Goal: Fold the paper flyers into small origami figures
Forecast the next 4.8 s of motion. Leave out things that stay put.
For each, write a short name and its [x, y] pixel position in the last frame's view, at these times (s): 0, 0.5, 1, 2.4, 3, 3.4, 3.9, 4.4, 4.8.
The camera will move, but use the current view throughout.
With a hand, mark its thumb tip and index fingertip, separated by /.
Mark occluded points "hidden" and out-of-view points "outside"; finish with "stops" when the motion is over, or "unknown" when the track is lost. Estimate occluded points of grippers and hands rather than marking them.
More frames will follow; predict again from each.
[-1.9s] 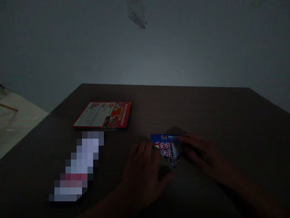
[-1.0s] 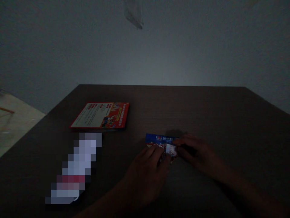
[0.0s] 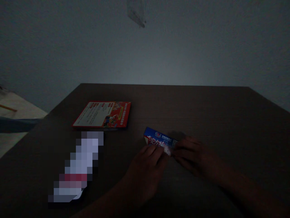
folded blue and red paper flyer: [160, 142] [160, 143] [161, 143] [161, 142] [168, 147] [173, 155] [166, 159] [167, 158] [167, 154]
left hand: [162, 165]/[170, 158] [162, 167]/[171, 158] [165, 169]/[171, 160] [165, 167]/[170, 159] [169, 167]/[171, 163] [171, 173]/[174, 172] [157, 161]/[161, 154] [168, 177]/[161, 161] [163, 174]/[162, 152]
right hand: [178, 158]/[171, 157] [176, 155]/[174, 157] [175, 153]/[174, 153] [180, 150]/[176, 143] [181, 143]/[177, 142] [186, 139]/[176, 131] [183, 152]/[171, 147] [177, 147]/[173, 147] [182, 144]/[178, 144]

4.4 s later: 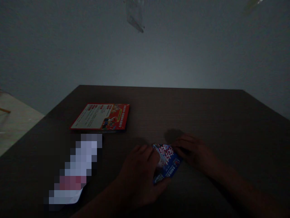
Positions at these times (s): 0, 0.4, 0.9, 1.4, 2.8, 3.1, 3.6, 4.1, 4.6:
folded blue and red paper flyer: [166, 160] [166, 156] [163, 150] [163, 149] stops
left hand: [167, 179]/[160, 164] [163, 176]/[161, 154] [156, 161]/[159, 154] [156, 162]/[160, 156] [162, 154]/[160, 154] [161, 154]/[162, 151] [160, 153]/[162, 148] [158, 153]/[160, 146] [156, 153]/[158, 147]
right hand: [176, 150]/[172, 149] [180, 147]/[176, 146] [174, 165]/[168, 151] [175, 160]/[170, 160] [169, 154]/[167, 150] [169, 153]/[166, 143] [168, 152]/[166, 141] [170, 152]/[167, 138] [172, 151]/[170, 136]

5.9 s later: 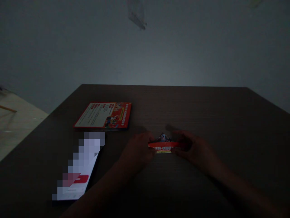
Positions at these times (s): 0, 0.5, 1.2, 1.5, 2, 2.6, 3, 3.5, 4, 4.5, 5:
left hand: [153, 150]/[155, 144] [149, 149]/[150, 145] [148, 150]/[150, 147] [148, 150]/[150, 148] [148, 150]/[150, 146] [148, 149]/[150, 145] [148, 150]/[151, 143] [148, 149]/[152, 143] [149, 149]/[154, 142] [148, 150]/[153, 144] [148, 149]/[153, 148]
right hand: [175, 149]/[173, 134] [180, 148]/[177, 135] [180, 148]/[177, 137] [180, 149]/[177, 138] [180, 148]/[176, 138] [180, 149]/[175, 139] [180, 149]/[176, 143] [180, 149]/[178, 145] [180, 149]/[179, 145] [181, 149]/[178, 142] [182, 147]/[180, 148]

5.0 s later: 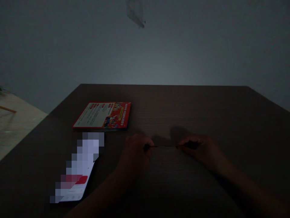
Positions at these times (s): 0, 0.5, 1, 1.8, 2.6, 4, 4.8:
folded blue and red paper flyer: [164, 146] [169, 152] [164, 155] [161, 153] [162, 150] [163, 148] [165, 149]
left hand: [147, 149]/[152, 148] [155, 157]/[158, 157] [156, 155]/[159, 156] [155, 152]/[158, 142] [158, 152]/[158, 149] [160, 167]/[169, 152] [164, 163]/[167, 150]
right hand: [182, 147]/[180, 148] [186, 148]/[178, 148] [170, 162]/[163, 161] [168, 163]/[162, 166] [171, 160]/[163, 158] [174, 158]/[168, 159] [175, 158]/[168, 157]

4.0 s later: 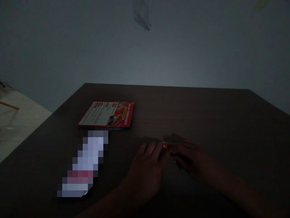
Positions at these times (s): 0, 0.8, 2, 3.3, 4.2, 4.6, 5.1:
left hand: [163, 165]/[172, 151] [167, 162]/[170, 150] [167, 163]/[171, 151] [171, 165]/[164, 149] [163, 157]/[165, 149] [162, 163]/[174, 153] [163, 163]/[174, 154]
right hand: [177, 157]/[171, 158] [177, 157]/[171, 156] [176, 156]/[170, 155] [187, 147]/[179, 144] [185, 153]/[178, 150] [182, 152]/[177, 153] [179, 149]/[180, 152]

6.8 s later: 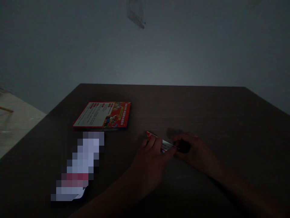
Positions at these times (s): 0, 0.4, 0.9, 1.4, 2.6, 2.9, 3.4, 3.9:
left hand: [164, 161]/[176, 147] [165, 158]/[173, 147] [163, 160]/[173, 148] [163, 163]/[173, 152] [152, 151]/[154, 154] [154, 152]/[157, 152] [157, 153]/[158, 151] [155, 154]/[159, 152]
right hand: [176, 151]/[173, 142] [175, 152]/[173, 142] [176, 149]/[174, 141] [183, 145]/[180, 140] [176, 150]/[168, 146] [172, 152]/[168, 149] stops

